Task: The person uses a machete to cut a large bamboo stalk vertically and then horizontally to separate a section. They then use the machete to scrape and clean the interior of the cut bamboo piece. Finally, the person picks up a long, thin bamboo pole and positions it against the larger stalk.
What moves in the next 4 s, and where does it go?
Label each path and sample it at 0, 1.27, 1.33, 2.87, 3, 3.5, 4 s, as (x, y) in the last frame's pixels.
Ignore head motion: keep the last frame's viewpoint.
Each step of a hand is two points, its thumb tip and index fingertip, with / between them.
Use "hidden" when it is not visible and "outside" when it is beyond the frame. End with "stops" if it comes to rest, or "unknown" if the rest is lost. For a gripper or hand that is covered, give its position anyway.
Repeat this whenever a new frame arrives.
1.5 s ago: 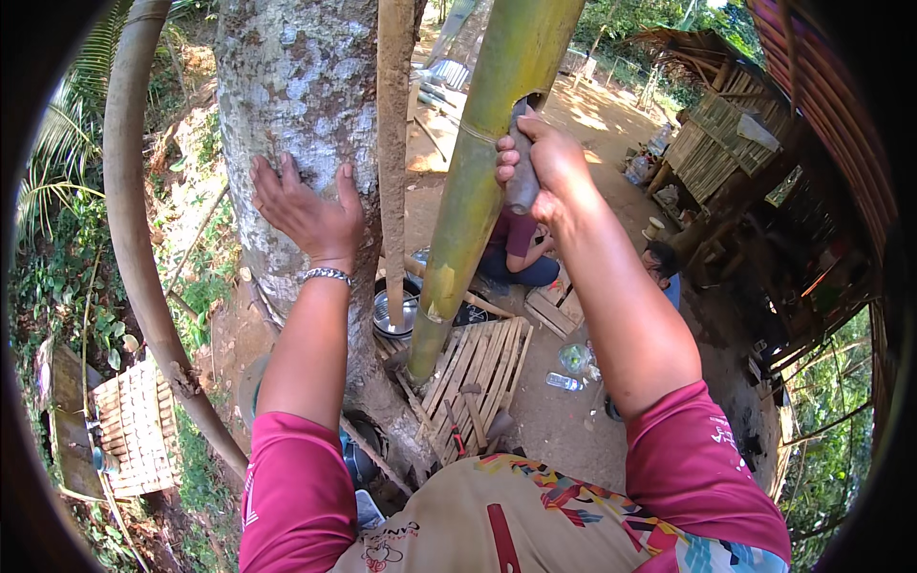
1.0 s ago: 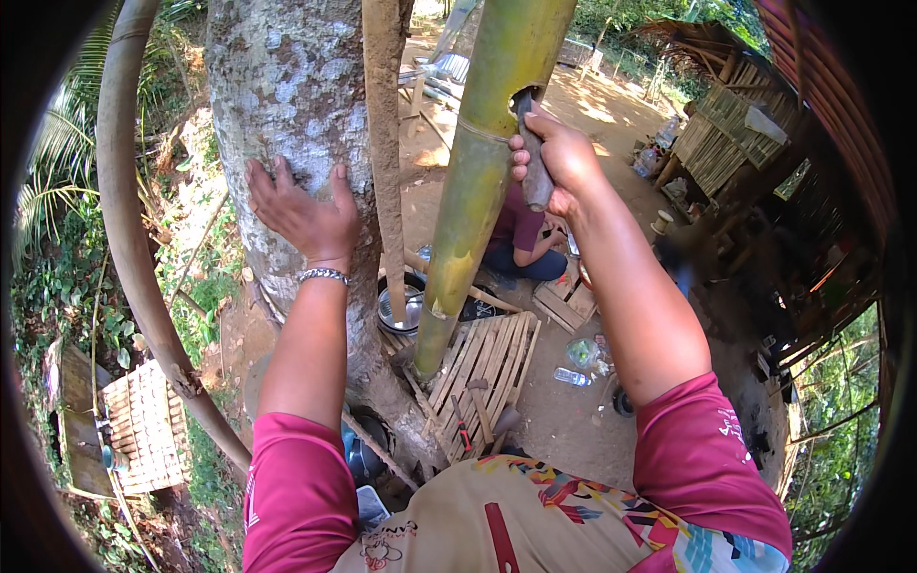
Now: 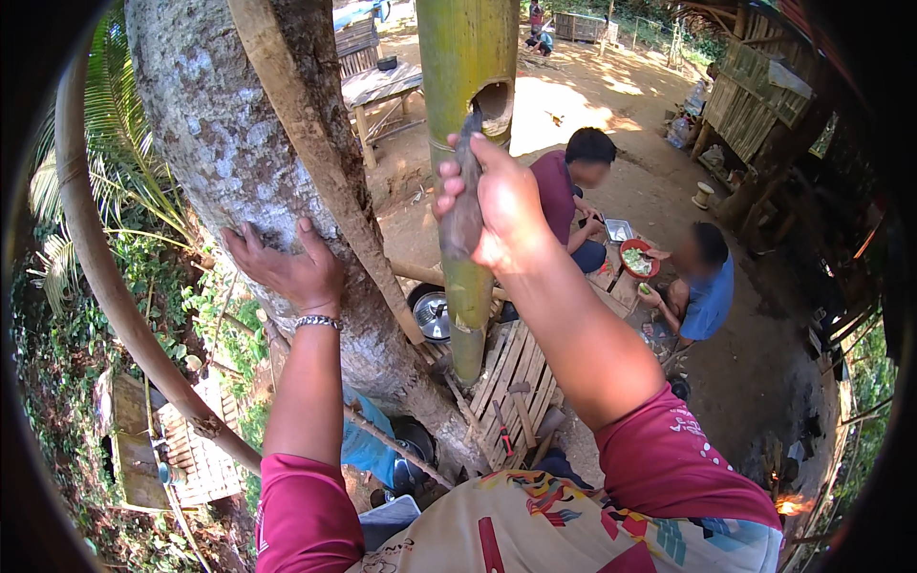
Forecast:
knife with dark wooden handle: (467, 169) (547, 431) (550, 432) (614, 187) (613, 151) hidden hidden
left hand: (304, 219)/(243, 223) (269, 239)/(227, 232) (251, 270)/(220, 256) (567, 243)/(566, 228) (563, 176)/(582, 159) (621, 210)/(585, 114) (653, 176)/(609, 48)
right hand: (476, 135)/(453, 142) (546, 441)/(544, 425) (548, 436)/(545, 419) (628, 202)/(612, 178) (627, 165)/(606, 131) (602, 123)/(580, 93) (601, 135)/(595, 86)

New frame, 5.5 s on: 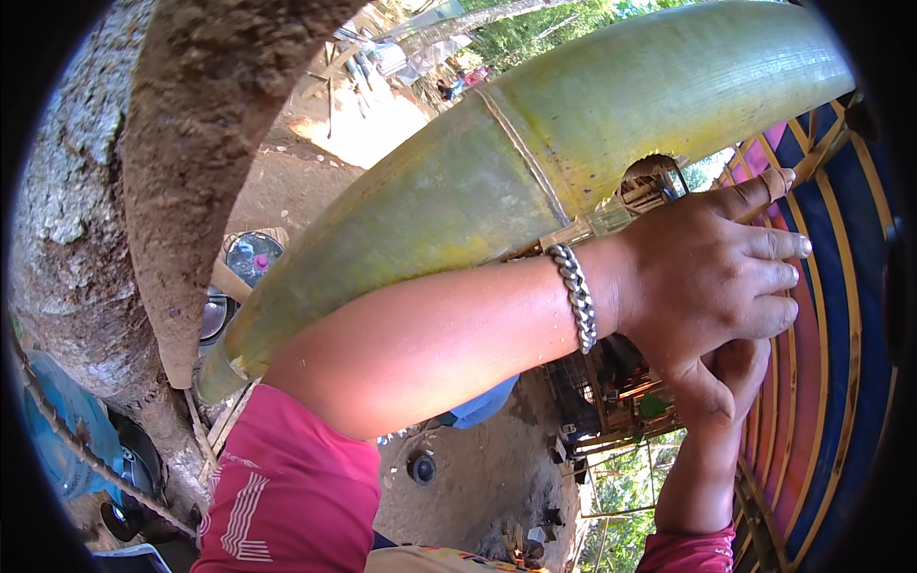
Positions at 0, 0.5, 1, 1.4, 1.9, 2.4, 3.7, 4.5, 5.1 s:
knife with dark wooden handle: (678, 186) (673, 185) (668, 181) (665, 177) (659, 173) (668, 171) hidden (654, 182) (649, 184)
left hand: (717, 416)/(776, 304) (717, 407)/(767, 297) (729, 402)/(774, 290) (722, 386)/(764, 283) (725, 367)/(758, 275) (727, 364)/(729, 282) (716, 338)/(739, 271) (724, 342)/(732, 282) (712, 325)/(723, 280)
right hand: (694, 305)/(719, 265) (681, 316)/(715, 270) (695, 309)/(709, 275) (688, 285)/(699, 256) (690, 281)/(691, 249) (680, 283)/(683, 255) (671, 289)/(670, 259) (673, 286)/(665, 275) (668, 275)/(642, 274)

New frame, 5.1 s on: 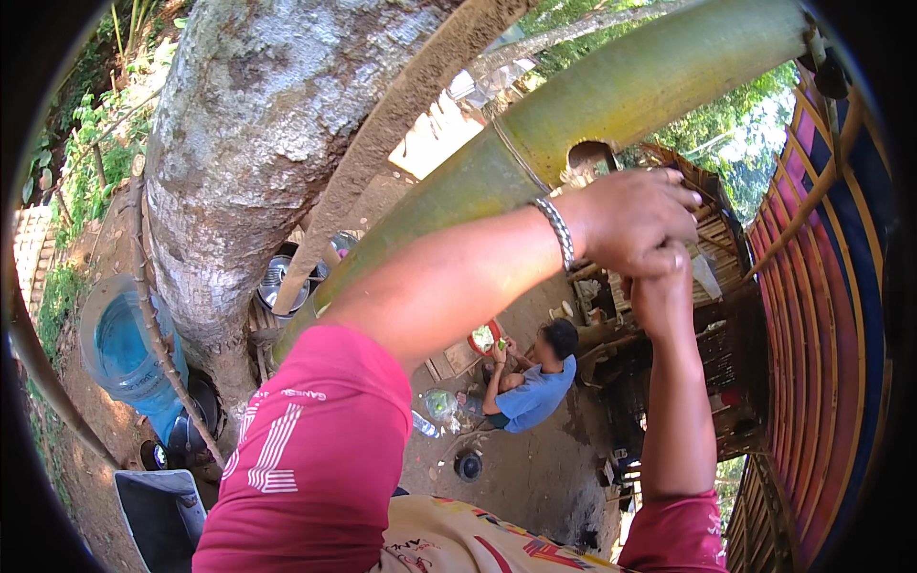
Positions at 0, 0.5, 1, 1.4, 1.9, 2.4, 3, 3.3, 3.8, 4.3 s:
knife with dark wooden handle: (613, 166) hidden hidden hidden hidden (512, 388) (500, 360) (598, 247) (609, 190) (589, 213)
left hand: (673, 264)/(689, 235) (659, 243)/(672, 215) (660, 253)/(676, 229) (656, 239)/(675, 217) (655, 246)/(671, 226) (550, 251)/(568, 222) (530, 253)/(542, 223) (613, 353)/(611, 293) (588, 305)/(583, 267) (737, 139)/(765, 62)
right hand: (636, 230)/(622, 234) (619, 232)/(613, 231) (626, 236)/(623, 225) (619, 230)/(618, 215) (620, 226)/(606, 236) (512, 400)/(511, 382) (510, 369)/(496, 346) (577, 260)/(561, 228) (604, 213)/(613, 209) (598, 200)/(599, 198)

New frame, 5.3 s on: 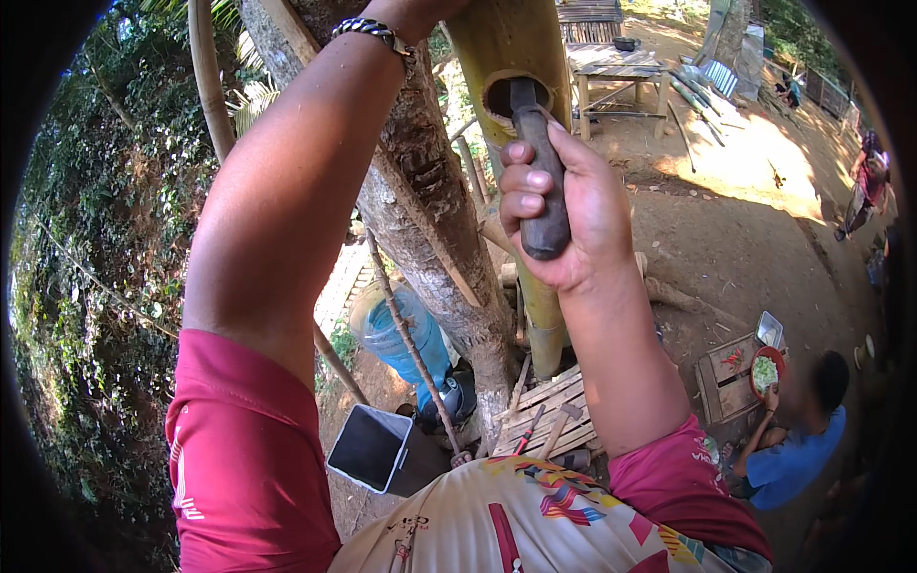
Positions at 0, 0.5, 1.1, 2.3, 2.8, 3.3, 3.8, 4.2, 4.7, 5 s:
knife with dark wooden handle: (537, 150) (526, 153) (517, 147) (519, 157) (521, 162) (514, 131) (516, 161) (508, 155) (517, 139) (515, 136)
right hand: (558, 126)/(527, 133) (541, 123)/(517, 124) (527, 115)/(509, 121) (520, 129)/(509, 124) (512, 124)/(502, 122) (508, 101)/(499, 104) (506, 131)/(500, 123) (499, 126)/(498, 116) (502, 112)/(502, 104) (489, 104)/(497, 96)

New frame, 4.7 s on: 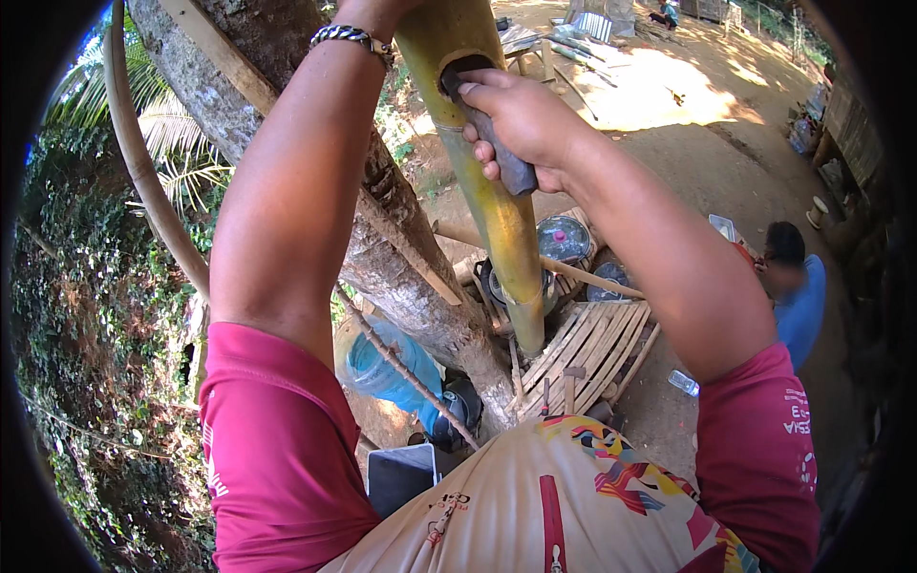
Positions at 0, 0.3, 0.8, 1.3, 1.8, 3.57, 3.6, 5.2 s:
knife with dark wooden handle: (479, 115) (474, 114) (482, 127) (523, 137) (529, 212) (451, 121) (443, 120) (448, 238)
left hand: outside outside outside outside outside outside outside (476, 285)/(414, 251)
right hand: (464, 91)/(452, 88) (447, 88)/(443, 83) (465, 104)/(455, 102) (519, 122)/(509, 110) (534, 204)/(508, 205) (441, 85)/(419, 102) (438, 83)/(415, 100) (471, 241)/(444, 251)

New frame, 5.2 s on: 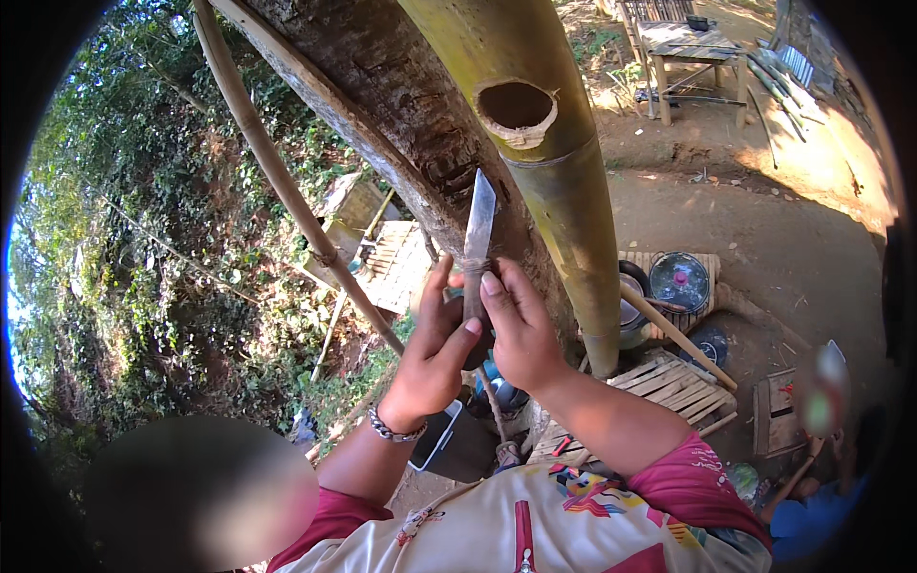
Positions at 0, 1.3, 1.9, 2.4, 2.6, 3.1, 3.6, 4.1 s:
knife with dark wooden handle: (474, 266) (426, 101) (434, 86) (440, 85) (457, 83) (451, 80) (466, 80) (476, 83)
left hand: (475, 323)/(447, 263) (392, 131)/(377, 107) (405, 112)/(377, 89) (400, 106)/(376, 74) (420, 90)/(394, 54) (431, 89)/(395, 72) (447, 96)/(402, 81) (463, 102)/(408, 97)
right hand: (486, 281)/(464, 277) (587, 168)/(594, 143) (593, 180)/(604, 154) (594, 185)/(606, 156) (596, 185)/(607, 158) (597, 187)/(606, 161) (594, 185)/(604, 161) (586, 188)/(601, 162)

